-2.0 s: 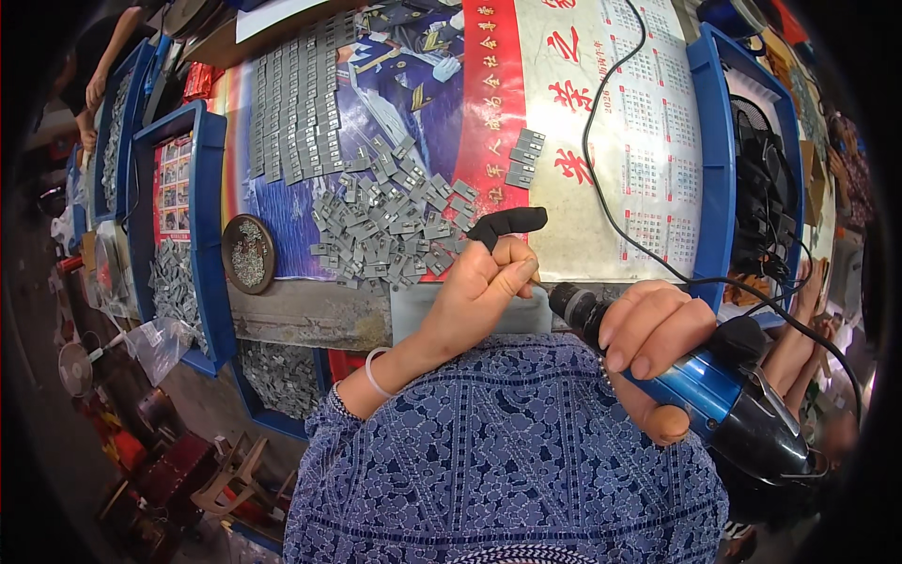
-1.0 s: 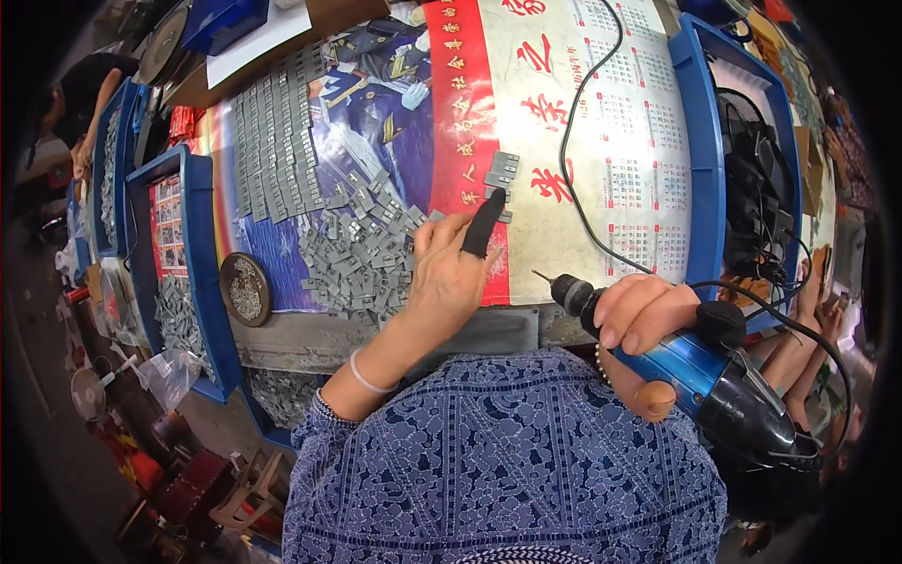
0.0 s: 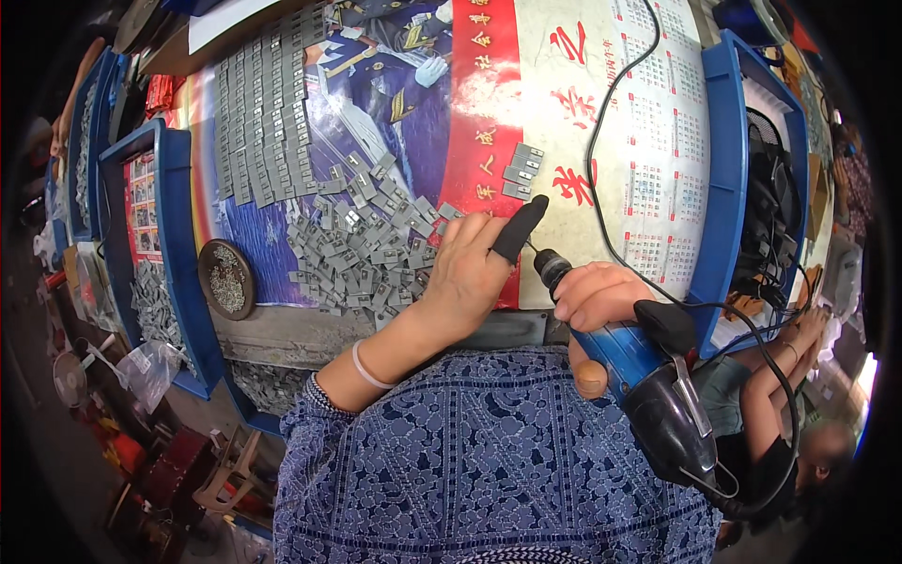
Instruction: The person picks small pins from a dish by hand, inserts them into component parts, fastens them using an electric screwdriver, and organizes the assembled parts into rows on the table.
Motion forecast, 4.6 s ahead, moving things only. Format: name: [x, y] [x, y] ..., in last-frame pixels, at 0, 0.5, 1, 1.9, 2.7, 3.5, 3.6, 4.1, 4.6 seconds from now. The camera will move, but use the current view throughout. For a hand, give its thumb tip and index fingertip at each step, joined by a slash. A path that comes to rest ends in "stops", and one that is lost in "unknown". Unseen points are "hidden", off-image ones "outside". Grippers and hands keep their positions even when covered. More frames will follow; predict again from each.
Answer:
blue and black electric screwdriver: [626, 357] [613, 353] [605, 339] [656, 324] [631, 371] [623, 380] [617, 373] [607, 369] [637, 397]
tiny metal pin: hidden hidden hidden hidden hidden hidden hidden [219, 270] [294, 296]
left hand: [503, 259]/[530, 206] [506, 264]/[522, 230] [515, 258]/[531, 206] [510, 262]/[520, 233] [239, 275]/[231, 277] [216, 274]/[215, 278] [213, 274]/[207, 274] [215, 283]/[214, 273] [269, 301]/[272, 242]
right hand: [560, 388]/[587, 318] [548, 378]/[584, 302] [538, 369]/[586, 300] [614, 339]/[613, 283] [597, 392]/[603, 327] [570, 391]/[587, 332] [573, 380]/[590, 323] [550, 380]/[565, 329] [582, 417]/[591, 352]

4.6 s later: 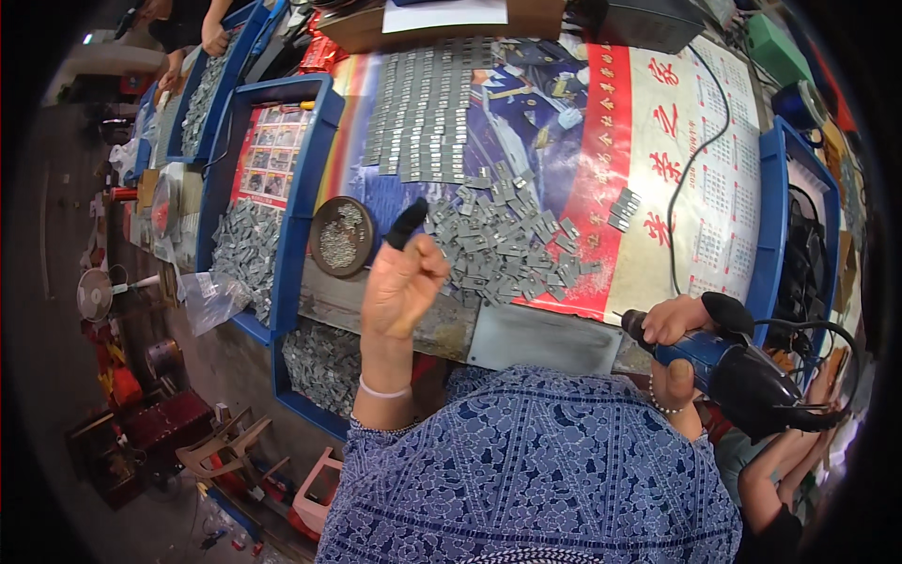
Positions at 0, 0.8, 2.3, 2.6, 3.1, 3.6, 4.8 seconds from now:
blue and black electric screwdriver: [706, 357] [743, 401] [752, 378] [733, 363] [708, 330] [700, 317] [726, 303]
small gray component part: [617, 224] [617, 224] [620, 233] [623, 260] [617, 264] [619, 262] hidden
tiny metal pin: [423, 258] [584, 307] [666, 285] [662, 272] hidden hidden hidden
left hand: [404, 251]/[414, 210] [583, 293]/[590, 253] [603, 264]/[619, 231] [606, 277]/[628, 244] [597, 275]/[599, 268] [601, 275]/[611, 260] [602, 274]/[617, 254]
right hand: [670, 364]/[672, 328] [711, 476]/[710, 389] [726, 422]/[726, 355] [696, 406]/[710, 343] [661, 351]/[675, 306] [655, 342]/[690, 278] [704, 310]/[699, 278]

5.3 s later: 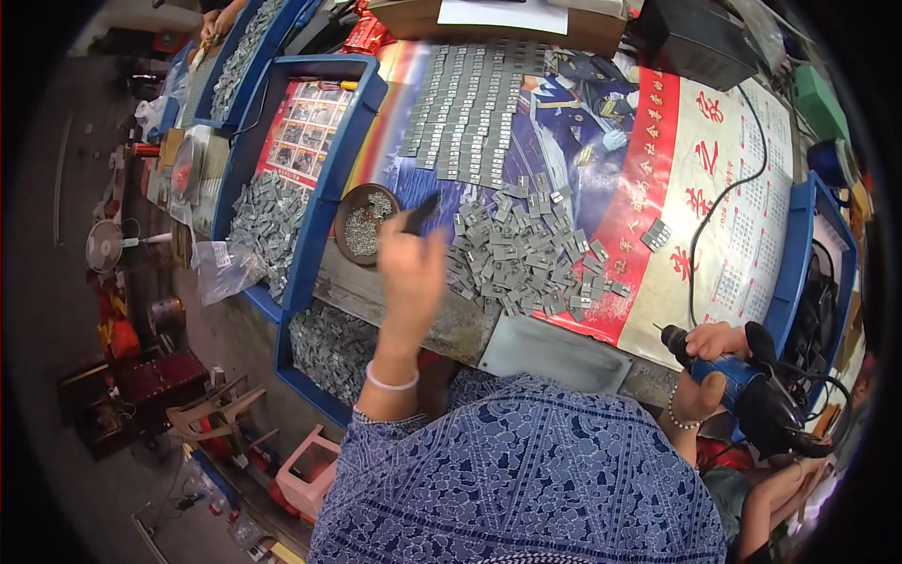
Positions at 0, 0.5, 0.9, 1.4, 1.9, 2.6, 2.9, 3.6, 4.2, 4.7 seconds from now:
blue and black electric screwdriver: [726, 378] [718, 380] [715, 376] [707, 373] [715, 389] [756, 453] [750, 459] [745, 443] [737, 445] [748, 438]
tiny metal pin: hidden hidden hidden [355, 215] [441, 241] [618, 330] [618, 329] [621, 327] [628, 330] [681, 315]
left hand: [443, 234]/[431, 226] [376, 214]/[368, 220] [366, 216]/[359, 220] [349, 217]/[345, 215] [434, 253]/[434, 208] [614, 312]/[629, 266] [621, 320]/[635, 276] [622, 314]/[635, 285] [621, 313]/[628, 309] [626, 288]/[635, 255]
right hand: [713, 378]/[733, 326] [697, 380]/[714, 337] [687, 373]/[717, 320] [680, 366]/[701, 319] [681, 389]/[705, 330] [727, 509]/[731, 437] [712, 515]/[722, 438] [704, 501]/[717, 422] [689, 498]/[712, 424] [704, 485]/[730, 411]

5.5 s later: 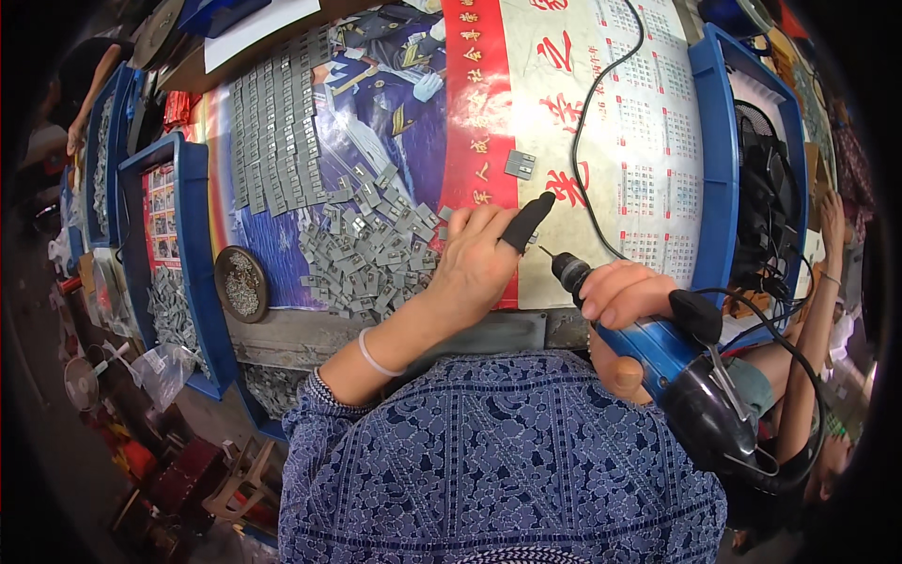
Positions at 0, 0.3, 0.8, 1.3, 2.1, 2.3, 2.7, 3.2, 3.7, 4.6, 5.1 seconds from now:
blue and black electric screwdriver: [653, 352] [635, 334] [621, 322] [605, 315] [638, 287] [654, 312] [639, 334] [609, 357] [615, 360] [672, 439] [668, 487]
tiny metal pin: hidden hidden hidden hidden hidden hidden hidden hidden hidden [416, 279] [473, 309]
left hand: [518, 251]/[535, 209] [507, 258]/[517, 236] [512, 252]/[537, 199] [513, 253]/[536, 198] [511, 254]/[532, 210] [503, 265]/[496, 255] [297, 265]/[277, 249] [249, 271]/[244, 280] [229, 282]/[227, 278] [402, 295]/[411, 213] [458, 303]/[468, 231]
right hand: [598, 397]/[614, 325] [570, 373]/[588, 306] [561, 359]/[586, 285] [542, 345]/[590, 266] [611, 302]/[611, 251] [629, 329]/[630, 270] [614, 349]/[629, 271] [571, 376]/[580, 323] [568, 373]/[590, 288] [635, 502]/[627, 412] [620, 555]/[615, 468]

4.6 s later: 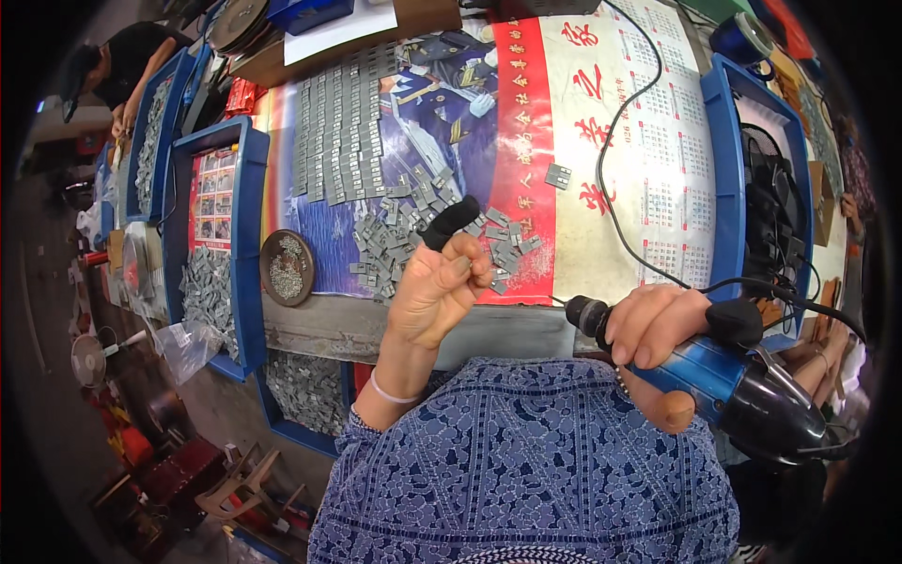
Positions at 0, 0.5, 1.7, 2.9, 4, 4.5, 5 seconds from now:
blue and black electric screwdriver: [702, 372] [707, 406] [696, 387] [717, 358] [707, 322] [706, 319] [701, 311]
small gray component part: [557, 180] [557, 180] [557, 180] [557, 180] [563, 185] [557, 213] [553, 231]
small gray component part: [561, 171] [561, 171] [561, 171] [561, 171] [565, 174] [560, 202] [565, 219]
tiny metal pin: [469, 259] [518, 290] [533, 287] [590, 266] [597, 241] stops
left hand: [458, 268]/[467, 205] [507, 280]/[515, 225] [523, 284]/[530, 239] [537, 202]/[539, 158] [556, 196]/[574, 149] [548, 227]/[568, 180] [556, 230]/[571, 189]
right hand: [677, 437]/[660, 355] [670, 488]/[657, 391] [648, 462]/[646, 364] [697, 420]/[683, 337] [684, 355]/[670, 301] [675, 360]/[668, 300] [680, 347]/[664, 295]

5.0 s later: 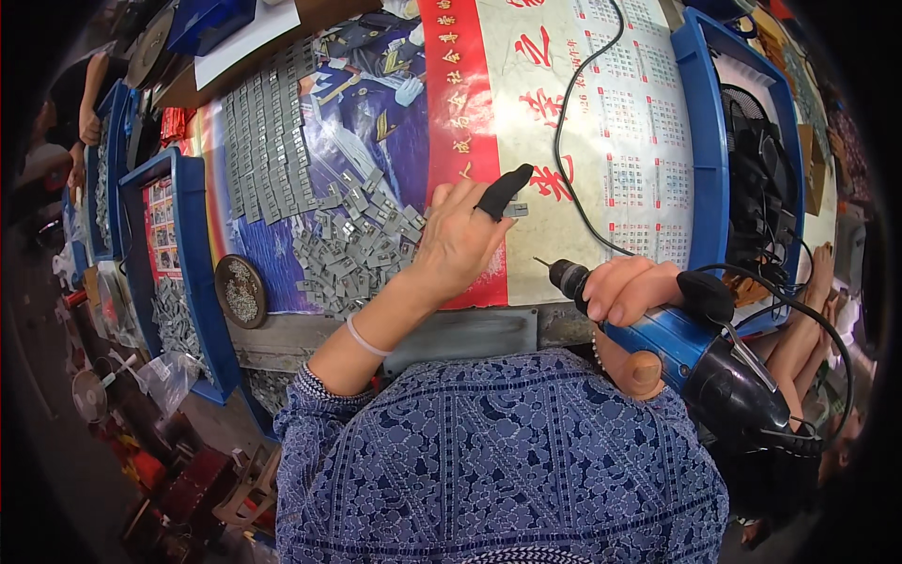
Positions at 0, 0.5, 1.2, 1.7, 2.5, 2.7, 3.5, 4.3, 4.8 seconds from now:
blue and black electric screwdriver: [667, 343] [634, 347] [604, 319] [583, 321] [614, 280] [645, 298] [614, 350] [611, 370] [609, 428]
small gray component part: [502, 226] [515, 242] [516, 237] hidden hidden hidden hidden hidden hidden
small gray component part: [514, 210] [505, 192] stops
tiny metal pin: [536, 258] [515, 249] hidden hidden hidden hidden hidden hidden hidden
tiny metal pin: hidden hidden hidden hidden hidden hidden hidden [227, 287] [351, 288]
left hand: [506, 222]/[519, 176] [497, 256]/[510, 229] [500, 252]/[528, 204] [501, 253]/[528, 201] [506, 254]/[529, 211] [491, 254]/[512, 214] [248, 285]/[234, 281] [223, 289]/[225, 292] [334, 300]/[340, 234]
right hand: [635, 393]/[624, 316] [574, 386]/[593, 318] [544, 355]/[569, 270] [522, 350]/[552, 292] [582, 291]/[589, 234] [618, 313]/[619, 264] [585, 369]/[595, 306] [569, 382]/[590, 300] [569, 474]/[580, 388]

